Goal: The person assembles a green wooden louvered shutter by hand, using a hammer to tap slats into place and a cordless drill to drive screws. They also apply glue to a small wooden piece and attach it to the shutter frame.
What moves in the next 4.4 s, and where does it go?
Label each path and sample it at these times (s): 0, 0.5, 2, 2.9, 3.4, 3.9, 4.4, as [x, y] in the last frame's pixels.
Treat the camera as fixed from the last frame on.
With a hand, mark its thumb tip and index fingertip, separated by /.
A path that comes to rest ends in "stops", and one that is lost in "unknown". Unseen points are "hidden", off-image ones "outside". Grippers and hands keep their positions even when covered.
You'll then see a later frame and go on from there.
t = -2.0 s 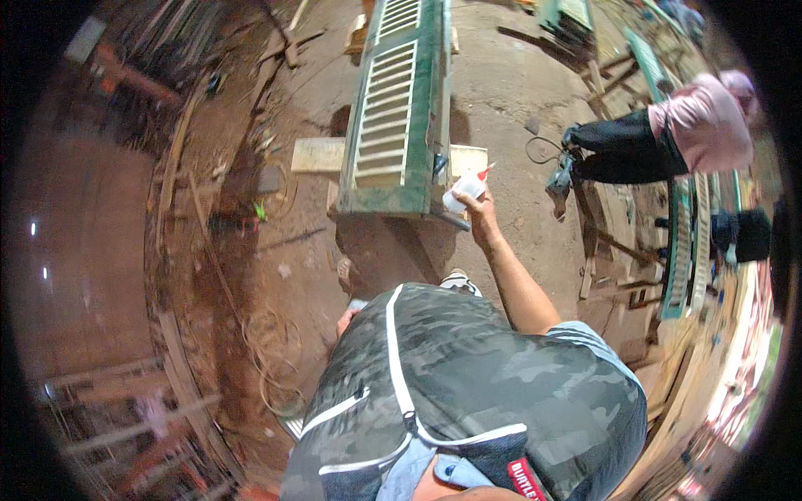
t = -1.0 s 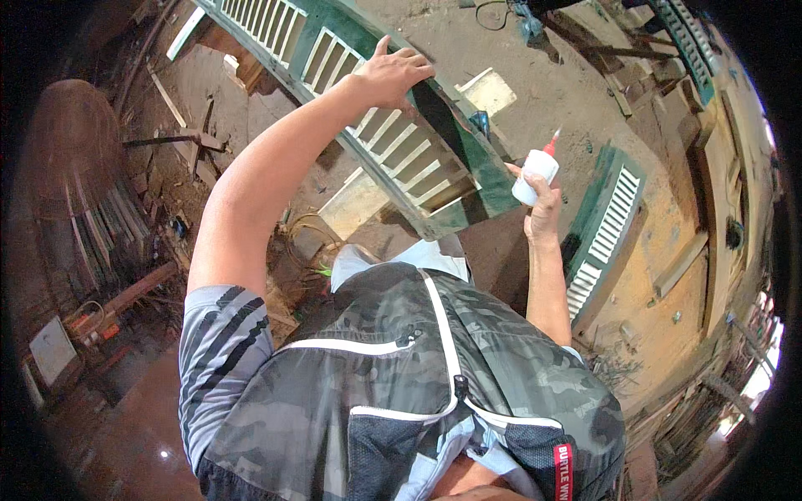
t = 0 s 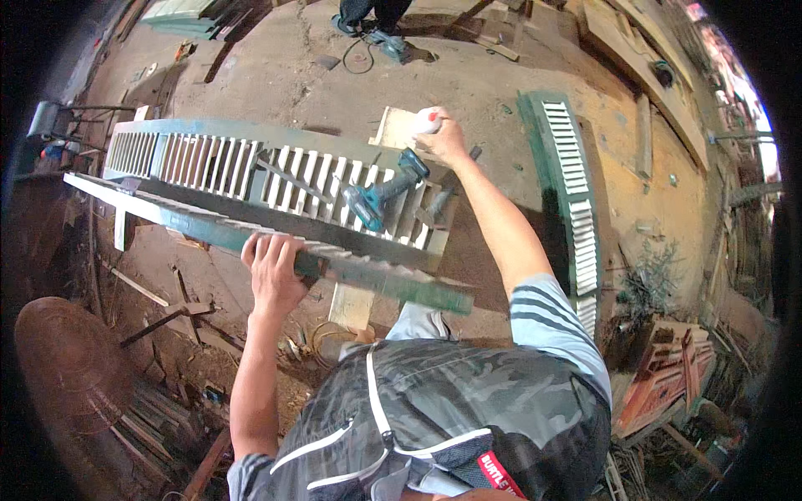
white glue bottle with red nozzle: [426, 123] [407, 127] stops
green louvered wooden shutter: [238, 232] [235, 243] [233, 251] [244, 249] [246, 244] stops
left hand: [320, 267]/[299, 245] [303, 287]/[301, 269] [351, 281]/[348, 256] [355, 269]/[352, 260] [358, 267]/[351, 257] [356, 271]/[350, 262] [356, 277]/[354, 258]
right hand: [414, 138]/[429, 117] [416, 149]/[419, 141] [385, 284]/[381, 279] [393, 276]/[390, 275] [392, 274]/[392, 267] [390, 276]/[393, 271] [388, 284]/[389, 276]

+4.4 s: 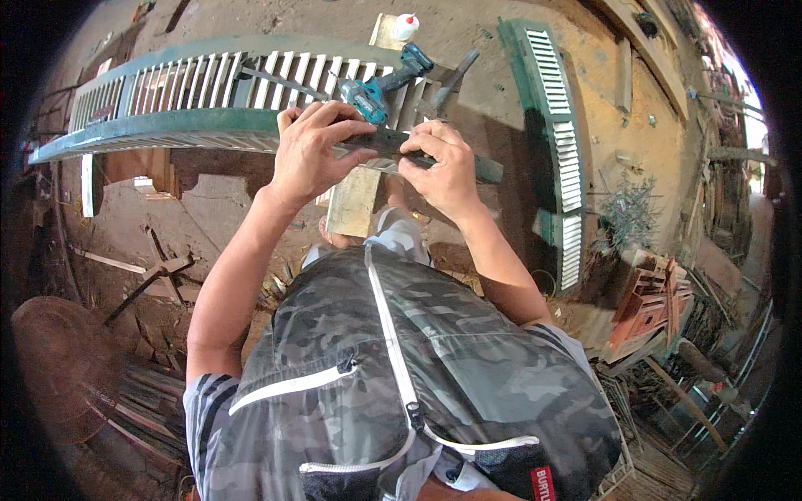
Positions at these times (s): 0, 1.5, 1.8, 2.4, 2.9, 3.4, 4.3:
white glue bottle with red nozzle: [405, 26] [405, 26] [405, 26] [405, 26] [405, 26] [447, 37] [472, 153]
left hand: [372, 153]/[370, 132] [369, 178]/[362, 151] [365, 182]/[356, 162] [354, 181]/[347, 162] [347, 196]/[339, 176] [355, 184]/[349, 158] [366, 172]/[359, 144]
right hand: [405, 162]/[408, 151] [398, 183]/[402, 170] [392, 189]/[397, 178] [420, 177]/[429, 155] [408, 49]/[417, 23] [437, 56]/[440, 29] [480, 177]/[470, 133]

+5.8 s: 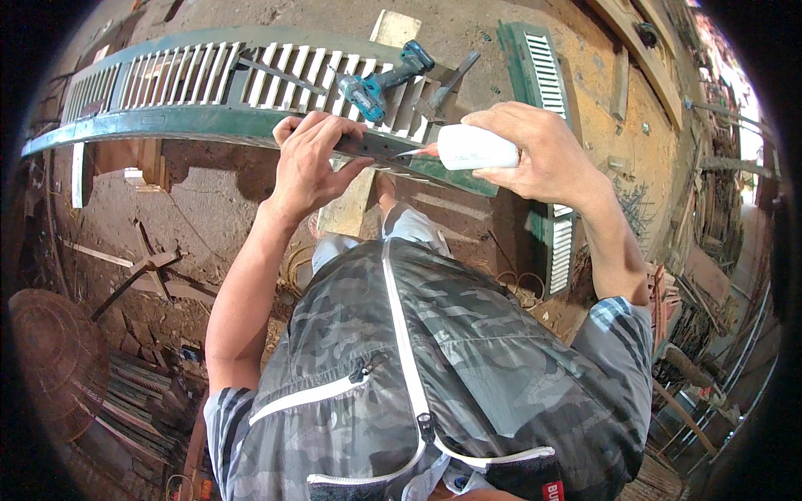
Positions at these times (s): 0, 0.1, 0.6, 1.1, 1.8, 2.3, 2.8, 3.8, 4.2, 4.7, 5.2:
white glue bottle with red nozzle: [475, 148] [479, 150] [506, 162] [486, 144] [466, 133] [499, 118] [416, 22] [408, 28] stops
green louvered wooden shutter: [244, 125] [245, 124] [245, 122] [245, 119] [244, 121] [241, 121] [244, 92] [245, 121] stops
left hand: [366, 163]/[359, 133] [366, 162]/[358, 133] [364, 157]/[362, 126] [352, 150]/[360, 121] [359, 145]/[361, 122] [358, 159]/[359, 117] [363, 163]/[348, 129] [356, 147]/[359, 128] [358, 144]/[361, 131] stops
right hand: [489, 170]/[473, 121] [491, 172]/[477, 123] [499, 191]/[502, 145] [481, 175]/[482, 126] [466, 162]/[463, 111] [490, 138]/[490, 104] [394, 36]/[401, 16] [417, 168]/[424, 160] [406, 156]/[411, 152] [407, 156]/[409, 152] [398, 153]/[426, 127]

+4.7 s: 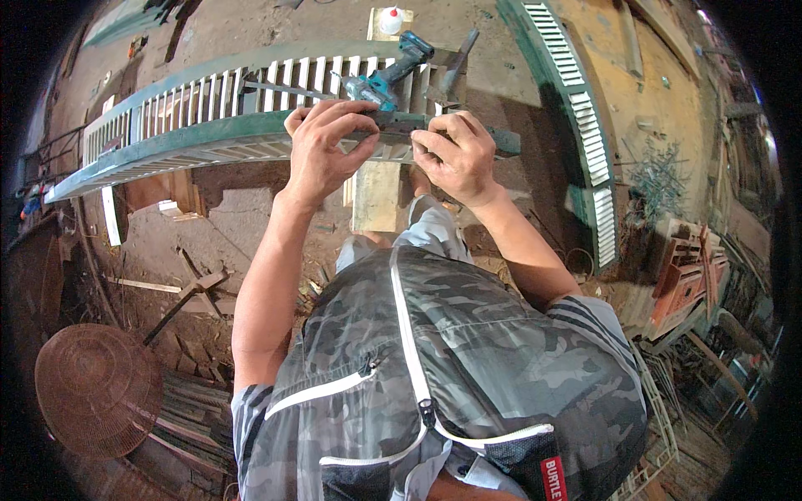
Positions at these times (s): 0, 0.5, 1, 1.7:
left hand: [373, 138]/[371, 130] [371, 141]/[371, 132] [369, 145]/[369, 121] [383, 146]/[359, 105]
right hand: [420, 143]/[420, 138] [410, 142]/[431, 111] [409, 142]/[429, 116] [404, 146]/[426, 119]

